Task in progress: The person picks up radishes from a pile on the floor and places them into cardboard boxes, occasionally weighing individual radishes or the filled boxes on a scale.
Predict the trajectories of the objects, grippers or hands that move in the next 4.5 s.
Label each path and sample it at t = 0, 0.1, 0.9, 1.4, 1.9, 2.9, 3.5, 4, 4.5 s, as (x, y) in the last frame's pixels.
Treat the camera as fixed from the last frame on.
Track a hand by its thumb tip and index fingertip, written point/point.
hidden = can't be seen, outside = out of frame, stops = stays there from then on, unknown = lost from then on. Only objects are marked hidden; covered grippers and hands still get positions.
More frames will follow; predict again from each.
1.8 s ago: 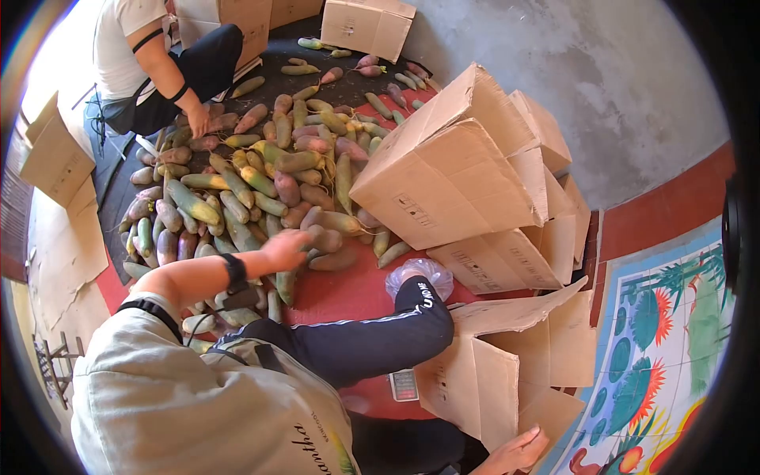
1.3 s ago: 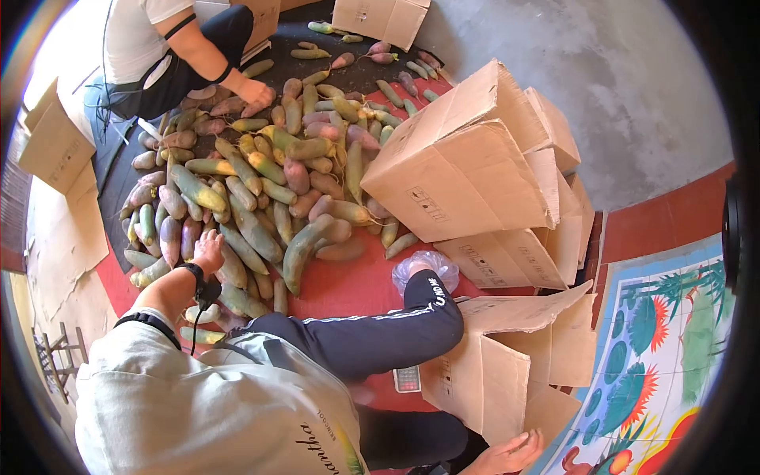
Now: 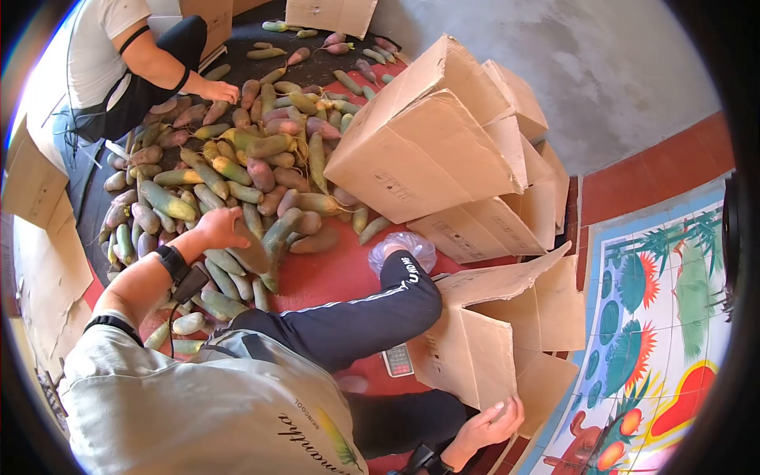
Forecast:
thick green radish: (247, 247) (283, 238) (458, 373) (530, 380) (528, 391) hidden hidden hidden hidden
left hand: (244, 249)/(234, 223) (265, 237)/(256, 210) (432, 322)/(438, 319) (276, 251)/(273, 254) (259, 267)/(255, 267) (196, 273)/(194, 268) (189, 239)/(184, 216) (185, 221)/(190, 207) (175, 230)/(180, 223)
right hand: (505, 404)/(512, 400) (500, 399)/(508, 393) (467, 421)/(503, 403) (537, 398)/(549, 398) (528, 387)/(537, 386) (532, 387)/(529, 392) (530, 399)/(535, 396) (522, 410)/(524, 408) (517, 419)/(522, 415)

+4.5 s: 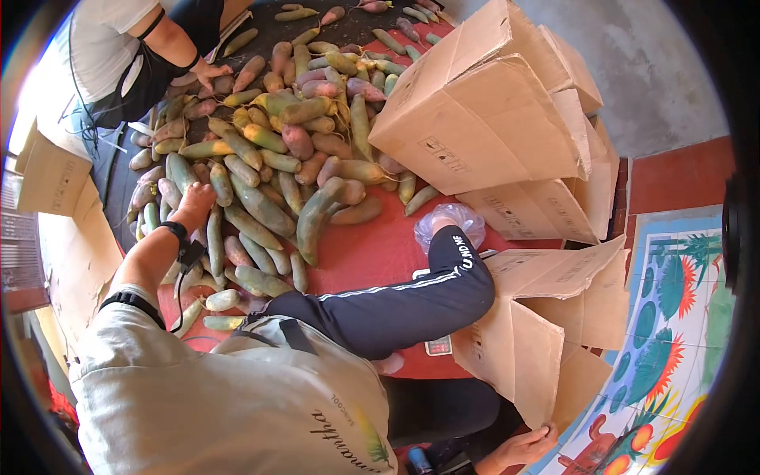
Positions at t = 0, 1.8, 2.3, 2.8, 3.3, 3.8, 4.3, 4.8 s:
tapered green radish: (252, 228) hidden hidden (478, 303) (519, 404) (578, 411) (555, 368) hidden
large green radish with yellow tip: (183, 176) hidden hidden hidden hidden hidden hidden (228, 196)
left hand: (205, 207)/(209, 198) (268, 211)/(272, 204) (327, 157)/(326, 133) (495, 260)/(497, 248) (529, 357)/(537, 344) (501, 330)/(530, 294) (501, 341)/(532, 303) (464, 281)/(485, 262)
right hand: (549, 429)/(553, 424) (507, 438)/(516, 441) (509, 437)/(519, 441) (493, 436)/(527, 433) (509, 451)/(538, 443) (572, 426)/(585, 427) (577, 400)/(582, 397) (562, 421)/(562, 414)

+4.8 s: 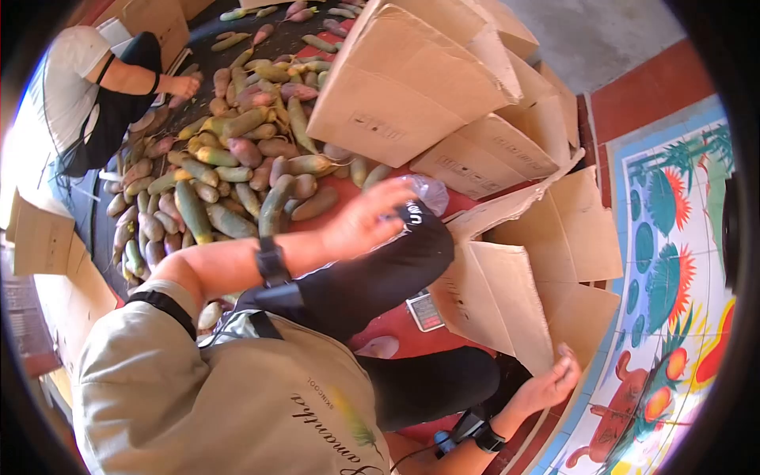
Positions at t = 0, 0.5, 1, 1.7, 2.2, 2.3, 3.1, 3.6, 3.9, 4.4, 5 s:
olive green radish: hidden (236, 291) (243, 291) (270, 220) (412, 310) (418, 326) (567, 340) hidden hidden hidden hidden
pale green radish with yellow end: hidden hidden hidden hidden hidden hidden hidden hidden (233, 312) (230, 311) (277, 211)
left hand: (397, 224)/(414, 200) (216, 249)/(217, 244) (223, 301)/(225, 288) (251, 228)/(237, 217) (361, 288)/(368, 288) (374, 307)/(378, 304) (234, 263)/(233, 254) (224, 314)/(225, 303) (213, 323)/(221, 306) (218, 303)/(218, 291) (258, 203)/(255, 193)
right hand: (567, 361)/(566, 354) (478, 346)/(481, 343) (467, 345)/(473, 338) (467, 344)/(469, 338) (477, 358)/(498, 334) (459, 367)/(483, 338) (571, 342)/(583, 338) (573, 340)/(570, 337) (571, 339)/(568, 335) (569, 340)/(565, 337) (560, 354)/(568, 346)

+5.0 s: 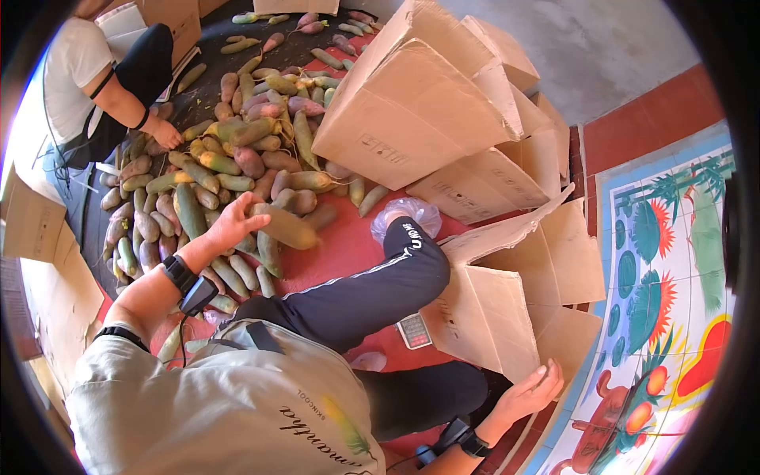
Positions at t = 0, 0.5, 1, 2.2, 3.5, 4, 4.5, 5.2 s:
pale green radish with yellow end: (285, 227) (388, 301) (411, 334) hidden hidden hidden hidden hidden
left hand: (268, 218)/(264, 206) (359, 269)/(366, 263) (385, 294)/(395, 295) (257, 257)/(257, 258) (304, 227)/(305, 230) (294, 239)/(293, 242) (273, 254)/(272, 256) (211, 307)/(220, 297)
right hand: (547, 369)/(554, 362) (433, 367)/(461, 341) (446, 382)/(443, 382) (563, 347)/(549, 356) (489, 393)/(495, 396) (486, 414)/(496, 416) (491, 409)/(491, 404) (488, 376)/(487, 373)

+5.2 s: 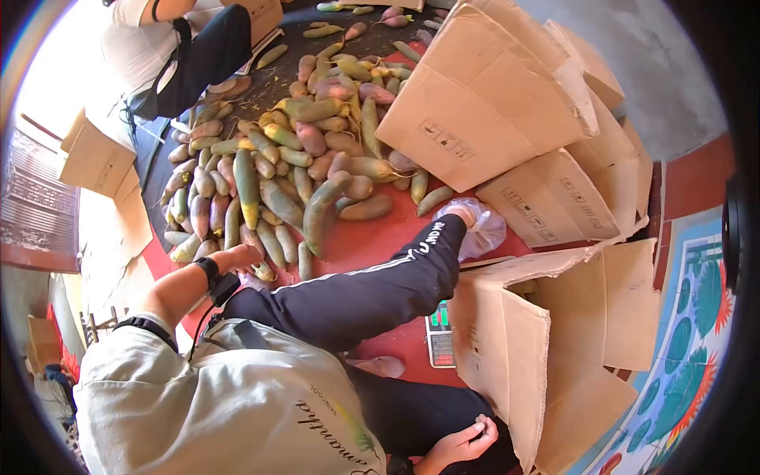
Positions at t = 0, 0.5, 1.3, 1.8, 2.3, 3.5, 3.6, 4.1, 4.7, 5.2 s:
long slender green radish: (233, 223) (233, 223) (238, 217) (233, 212) (351, 286) (550, 420) hidden hidden hidden hidden
left hand: (246, 269)/(258, 262) (230, 270)/(233, 265) (249, 237)/(245, 246) (247, 223)/(250, 232) (301, 316)/(323, 304) (227, 223)/(227, 223) (215, 241)/(216, 241) (205, 253)/(205, 246) (219, 251)/(219, 250) (204, 223)/(207, 235)
right hand: (485, 424)/(486, 420) (483, 428)/(486, 424) (482, 416)/(486, 415) (480, 409)/(486, 410) (467, 409)/(488, 388) (574, 453)/(583, 436) (572, 421)/(585, 416) (575, 423)/(573, 415) stops

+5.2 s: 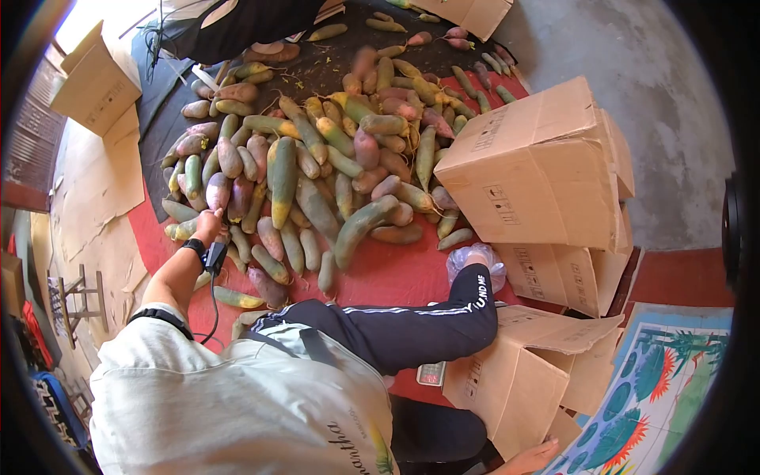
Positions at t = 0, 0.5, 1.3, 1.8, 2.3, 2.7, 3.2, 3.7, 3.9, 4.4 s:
plump purple radish: (217, 192) (264, 188) (506, 443) (530, 454) hidden hidden hidden hidden hidden hidden
left hand: (221, 207)/(221, 221) (249, 185)/(248, 197) (499, 409)/(466, 412) (499, 394)/(472, 400) unknown
right hand: (556, 440)/(552, 440) (555, 441)/(552, 438) (466, 445)/(520, 430) (520, 474)/(550, 460) unknown

